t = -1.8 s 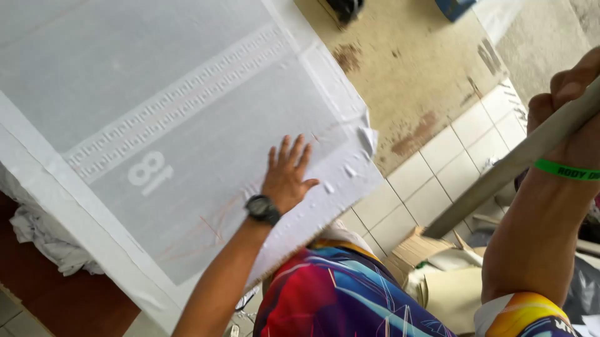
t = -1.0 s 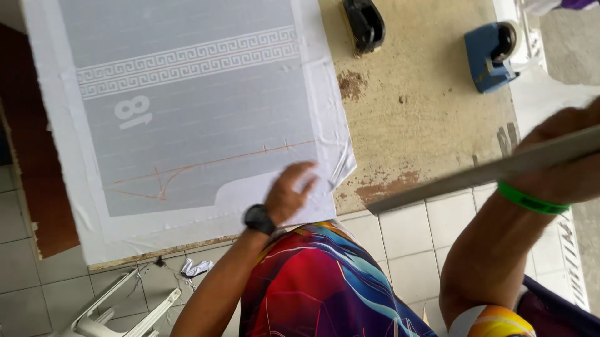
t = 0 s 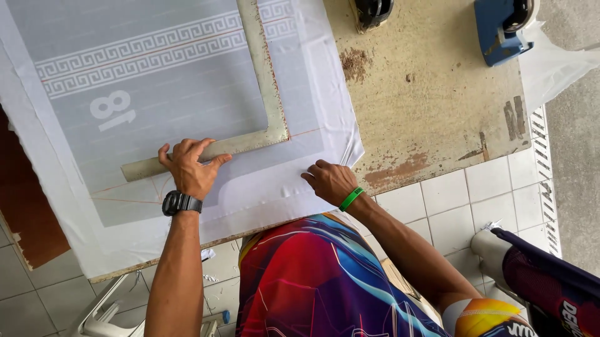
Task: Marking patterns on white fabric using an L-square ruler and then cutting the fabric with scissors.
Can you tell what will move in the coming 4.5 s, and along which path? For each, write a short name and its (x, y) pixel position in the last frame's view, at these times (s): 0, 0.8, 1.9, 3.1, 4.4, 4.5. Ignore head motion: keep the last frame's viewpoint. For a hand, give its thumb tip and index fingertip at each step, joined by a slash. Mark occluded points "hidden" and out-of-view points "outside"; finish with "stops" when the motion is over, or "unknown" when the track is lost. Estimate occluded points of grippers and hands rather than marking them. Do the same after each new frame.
metal L-square ruler: (265, 75) (266, 79) (260, 57) (264, 66) stops
orange tailor's chalk: hidden hidden hidden outside (293, 88) (282, 72)
left hand: (232, 159)/(212, 144) (234, 156)/(214, 142) (234, 155)/(220, 139) (260, 34)/outside (285, 126)/(272, 86) (286, 135)/(274, 99)
right hand: (305, 176)/(306, 167) (296, 167)/(298, 157) (284, 151)/(287, 132) outside (294, 94)/(297, 90) (283, 79)/(285, 73)

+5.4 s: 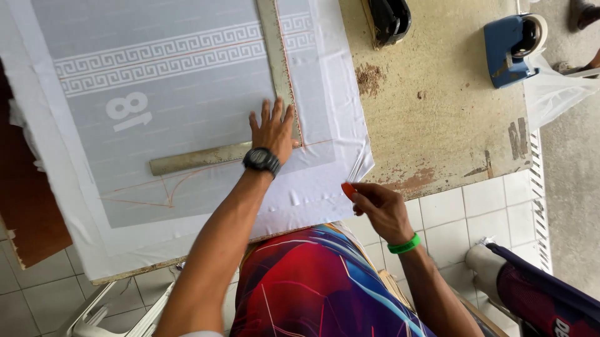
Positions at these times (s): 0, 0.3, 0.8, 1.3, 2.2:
metal L-square ruler: (280, 75) (278, 77) (267, 51) (410, 47) (444, 60)
orange tailor's chalk: (348, 190) (369, 210) (378, 238) hidden hidden
left hand: (291, 143)/(287, 111) (265, 151)/(269, 146) (264, 154)/(270, 133) (450, 174)/(461, 138) (397, 205)/(391, 197)
right hand: (354, 196)/(353, 187) (377, 214)/(373, 209) (387, 234)/(380, 226) (381, 225)/(407, 184) (493, 131)/(485, 118)

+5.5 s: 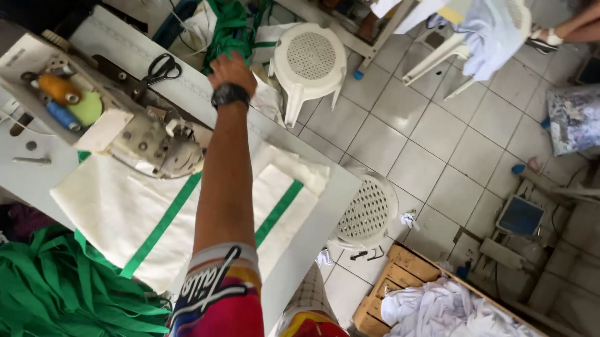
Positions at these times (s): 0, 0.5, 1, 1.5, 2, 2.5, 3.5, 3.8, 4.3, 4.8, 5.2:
black scissors: (155, 75) (153, 73) (316, 33) outside outside outside outside outside outside outside outside
left hand: (242, 70)/(233, 60) (146, 85)/(133, 79) (300, 51)/(296, 45) outside outside outside outside outside outside stops

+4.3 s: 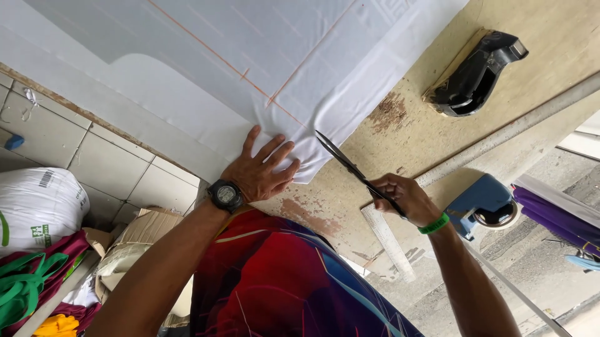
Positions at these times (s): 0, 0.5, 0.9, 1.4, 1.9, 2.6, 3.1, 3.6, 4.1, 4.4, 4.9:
black scissors: (356, 172) (338, 156) (331, 148) (312, 130) (280, 101) (239, 71) (231, 58) (206, 23) outside outside outside
left hand: (292, 176)/(301, 161) (293, 176)/(301, 162) (292, 176)/(300, 162) (290, 176)/(297, 161) (287, 177)/(294, 160) (282, 173)/(282, 159) (168, 73)/(135, 33) (156, 68)/(123, 25) (143, 58)/(114, 16) (144, 53)/(113, 18) (143, 50)/(107, 17)
right hand: (373, 205)/(370, 189) (352, 194)/(354, 169) (343, 188)/(349, 162) (325, 170)/(332, 148) (297, 146)/(307, 124) (255, 116)/(266, 95) (241, 101)/(255, 79) (223, 71)/(234, 44) (225, 30)/outside (224, 0)/outside outside

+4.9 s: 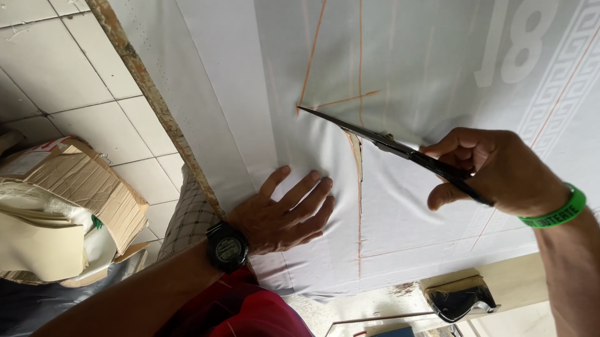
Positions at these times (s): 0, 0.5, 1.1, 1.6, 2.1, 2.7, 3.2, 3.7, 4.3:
black scissors: (388, 144) (388, 124) (330, 183) (278, 180) (286, 147) (298, 104) (325, 4) outside (384, 311)
white fabric offcut: hidden hidden hidden (238, 150) (238, 150) (238, 150) (238, 150) (233, 135) (294, 232)
left hand: (327, 223)/(331, 200) (326, 216)/(329, 201) (310, 239)/(309, 221) (253, 81)/outside (250, 79)/outside (248, 82)/outside (251, 74)/outside (254, 68)/outside (268, 292)/(295, 293)
right hand: (433, 208)/(425, 157) (445, 182)/(432, 127) (335, 242)/(347, 206) (257, 231)/(273, 202) (254, 204)/(277, 183) (267, 157)/(291, 145) (281, 80)/(309, 80) outside/(334, 18) outside/(347, 329)

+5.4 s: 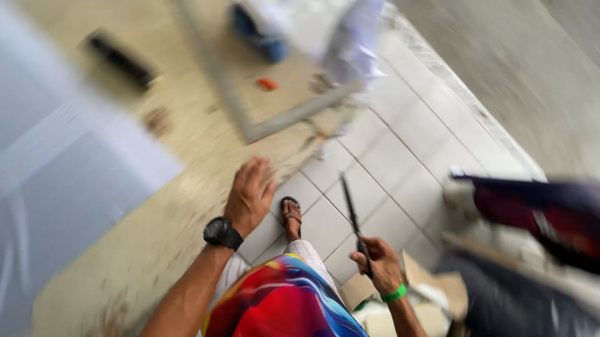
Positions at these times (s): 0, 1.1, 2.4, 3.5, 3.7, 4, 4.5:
black scissors: (356, 227) (167, 240) (162, 219) (114, 188) (108, 181) (93, 176) (77, 151)
left hand: (271, 176)/(266, 158) (113, 216)/(103, 201) (89, 215)/(85, 204) (110, 217)/(112, 209) stops
right hand: (354, 254)/(361, 241) (157, 273)/(185, 256) (152, 250)/(177, 236) (106, 213)/(134, 206) (98, 208)/(129, 201) (82, 199)/(116, 193) (70, 176)/(105, 171)

